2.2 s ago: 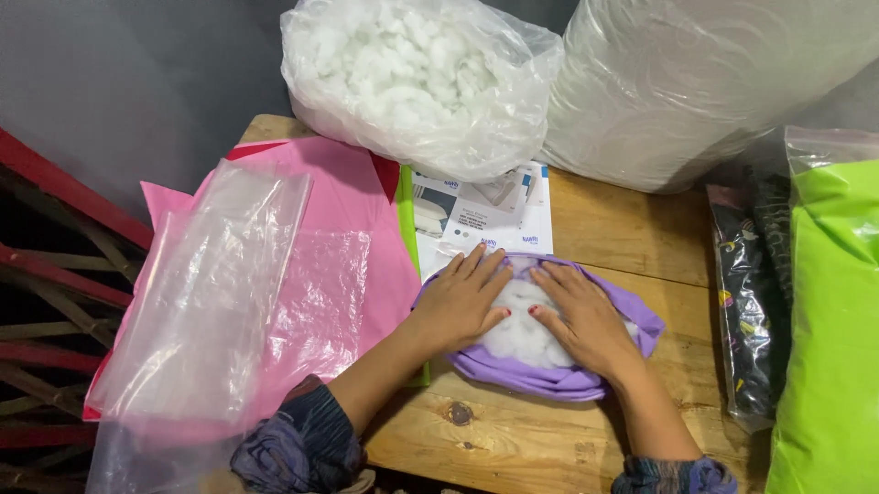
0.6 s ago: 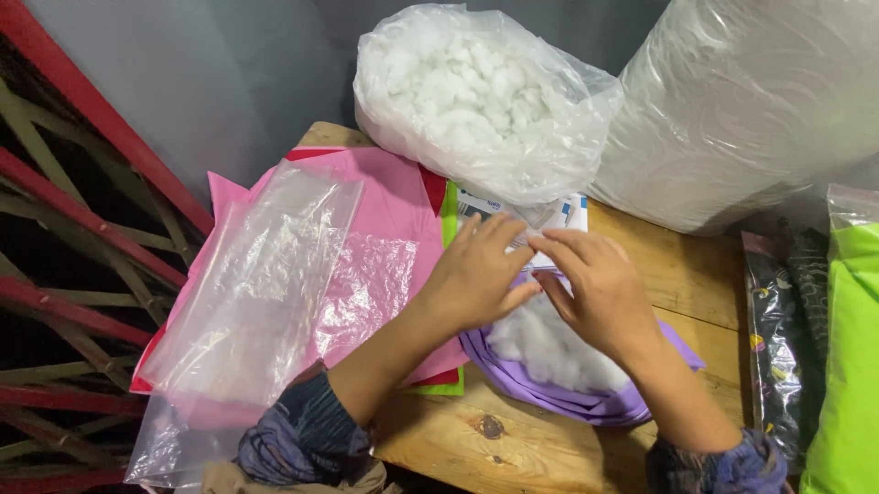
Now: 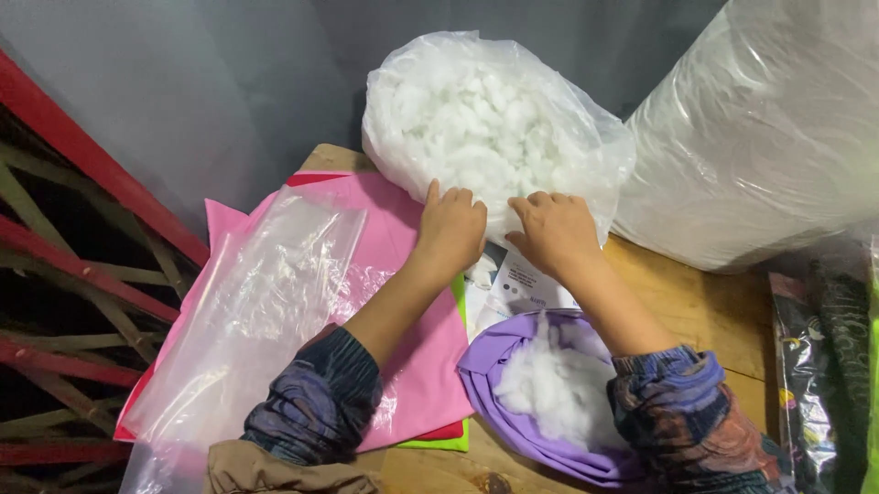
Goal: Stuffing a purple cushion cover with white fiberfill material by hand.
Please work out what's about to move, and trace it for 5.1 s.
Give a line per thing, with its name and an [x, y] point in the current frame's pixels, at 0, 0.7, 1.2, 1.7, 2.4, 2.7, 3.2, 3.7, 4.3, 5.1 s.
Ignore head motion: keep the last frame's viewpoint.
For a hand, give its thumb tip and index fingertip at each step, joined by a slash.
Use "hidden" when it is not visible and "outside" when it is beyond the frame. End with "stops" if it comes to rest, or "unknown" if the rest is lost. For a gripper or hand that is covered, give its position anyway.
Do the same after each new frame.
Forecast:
small white fiberfill clump: hidden [485, 169] [546, 176] [587, 309] [588, 365] [597, 365] [599, 368] [590, 379] [532, 324] [570, 352]
left hand: [478, 235]/[476, 218] [465, 189]/[471, 188] [535, 183]/[538, 165] [583, 318]/[563, 299] [596, 373]/[591, 350] [588, 366]/[577, 351] [595, 373]/[571, 362] [592, 392]/[588, 373] [532, 309]/[529, 303] [561, 358]/[570, 342]
right hand: [514, 236]/[514, 205] [493, 194]/[488, 185] [563, 191]/[558, 166] [579, 361]/[571, 336] [615, 384]/[617, 372] [660, 371]/[665, 360] [641, 381]/[663, 368] [631, 391]/[636, 390] [698, 370]/[718, 366] [619, 373]/[615, 360]

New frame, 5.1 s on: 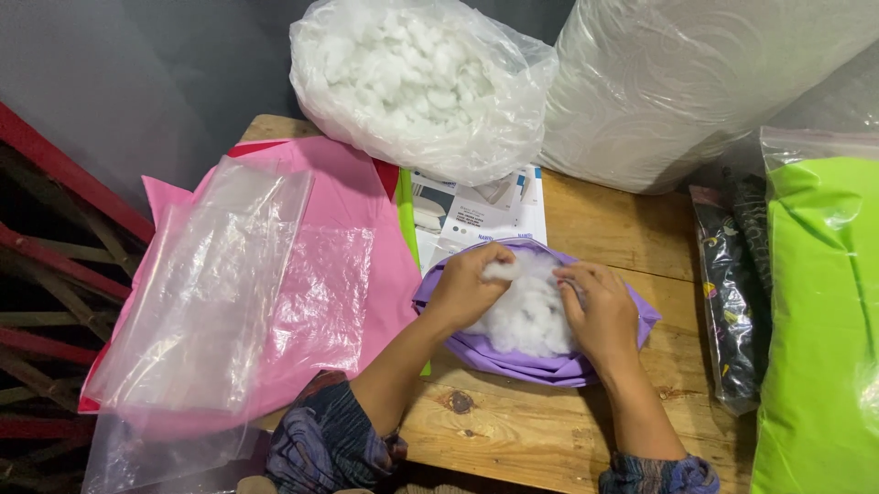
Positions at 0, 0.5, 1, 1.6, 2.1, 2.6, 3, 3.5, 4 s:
small white fiberfill clump: [516, 274] [485, 255] [500, 258] [518, 267] [508, 258] [491, 247] [495, 255] [503, 264] [508, 289]
left hand: [508, 279]/[514, 263] [490, 238]/[485, 220] [496, 265]/[503, 232] [494, 273]/[512, 240] [473, 240]/[469, 233] [474, 222]/[470, 224] [498, 259]/[494, 234] [496, 269]/[499, 252] [484, 309]/[497, 280]
right hand: [562, 287]/[558, 276] [578, 278]/[580, 266] [539, 277]/[533, 262] [560, 274]/[570, 255] [580, 265]/[594, 248] [595, 265]/[610, 250] [545, 275]/[548, 258] [517, 292]/[513, 280] [534, 302]/[525, 289]

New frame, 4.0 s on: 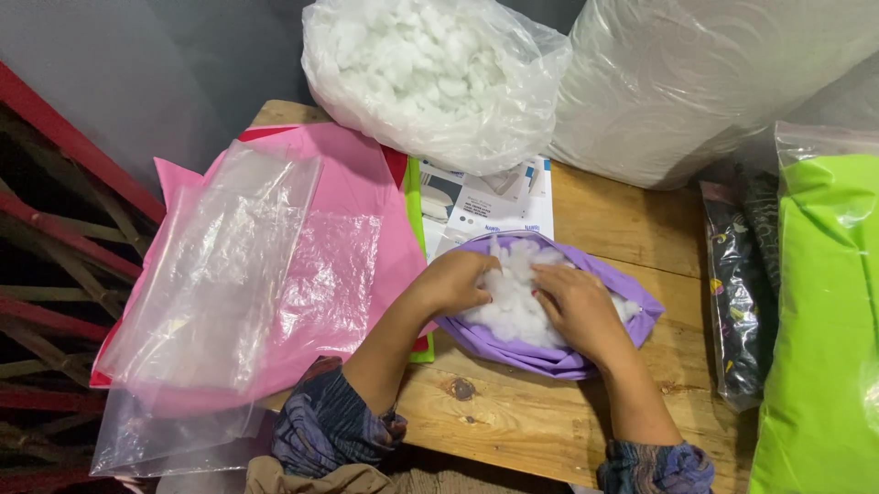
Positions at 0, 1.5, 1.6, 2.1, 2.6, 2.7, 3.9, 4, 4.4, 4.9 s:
small white fiberfill clump: [512, 281] [522, 262] [521, 259] [533, 269] [528, 266] [523, 258] hidden hidden hidden hidden
left hand: [488, 300]/[502, 272] [513, 261]/[520, 222] [503, 252]/[508, 216] [521, 280]/[538, 234] [508, 276]/[521, 239] [505, 265]/[511, 237] [470, 245]/[466, 225] [469, 252]/[473, 234] [492, 239]/[496, 223] [498, 297]/[503, 276]
right hand: [538, 294]/[529, 281] [592, 264]/[611, 259] [585, 268]/[590, 268] [556, 285]/[570, 259] [601, 270]/[614, 258] [612, 268]/[632, 257] [528, 263]/[524, 248] [496, 277]/[492, 257] [475, 302]/[469, 284] [528, 285]/[520, 267]

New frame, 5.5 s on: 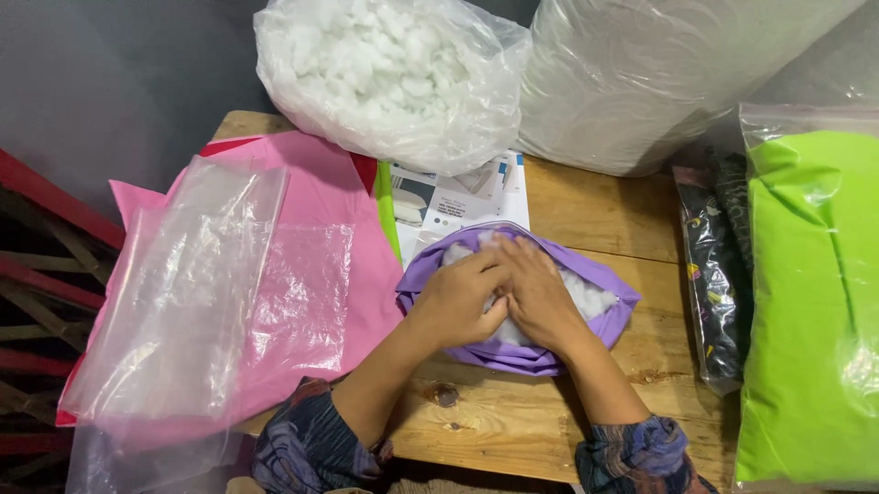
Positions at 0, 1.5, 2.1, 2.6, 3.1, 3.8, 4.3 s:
large white fiberfill clump: hidden hidden hidden hidden [348, 26] [423, 95] [439, 128]
left hand: [502, 300]/[505, 289] [499, 305]/[498, 258] [497, 306]/[494, 268] [402, 181]/[399, 162] [339, 53]/outside [401, 109]/[409, 92] [447, 145]/[447, 115]
right hand: [497, 287]/[488, 251] [497, 308]/[497, 261] [504, 303]/[502, 262] [423, 185]/[412, 148] [355, 67]/outside [452, 106]/[446, 84] [424, 149]/[428, 109]

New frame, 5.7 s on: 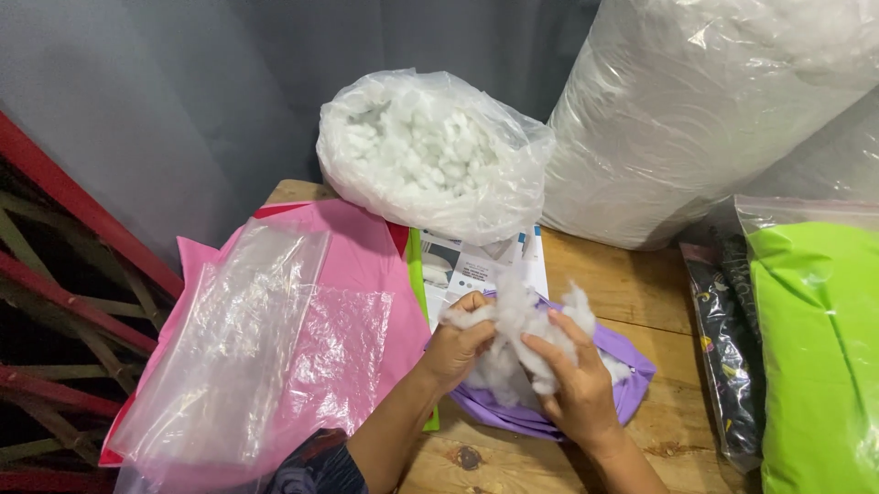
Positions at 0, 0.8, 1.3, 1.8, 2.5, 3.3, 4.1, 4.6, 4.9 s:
large white fiberfill clump: [519, 322] [526, 338] [523, 334] [498, 322] [482, 312] [513, 343] [508, 328] [492, 326] [513, 344]
left hand: [500, 326]/[483, 325] [540, 391]/[540, 316] [515, 355]/[521, 329] [502, 347]/[489, 328] [493, 333]/[486, 317] [515, 366]/[519, 348] [515, 339]/[510, 320] [510, 347]/[510, 327] [552, 373]/[554, 330]
right hand: [541, 368]/[528, 339] [519, 382]/[531, 346] [534, 377]/[551, 343] [608, 331]/[613, 313] [547, 345]/[544, 332] [529, 364]/[533, 343] [579, 333]/[585, 323] [587, 332]/[604, 333] [546, 358]/[566, 356]

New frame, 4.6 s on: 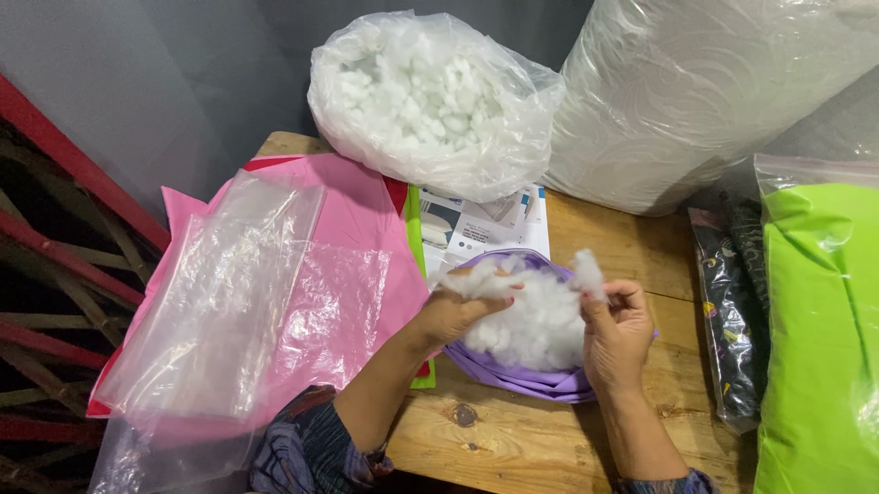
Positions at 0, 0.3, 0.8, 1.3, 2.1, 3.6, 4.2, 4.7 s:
large white fiberfill clump: [490, 284] [511, 302] [512, 308] [459, 260] [489, 287] [479, 276] [509, 310] [458, 259]
left hand: [509, 303]/[510, 284] [551, 330]/[555, 287] [531, 337]/[536, 308] [491, 275]/[481, 253] [511, 300]/[514, 263] [508, 291]/[505, 253] [517, 320]/[527, 294] [474, 265]/[473, 251]
right hand: [587, 292]/[605, 293] [544, 318]/[565, 316] [538, 316]/[547, 305] [548, 286]/[532, 282] [556, 299]/[552, 280] [554, 301]/[545, 281] [527, 315]/[525, 306] [578, 284]/[580, 275]

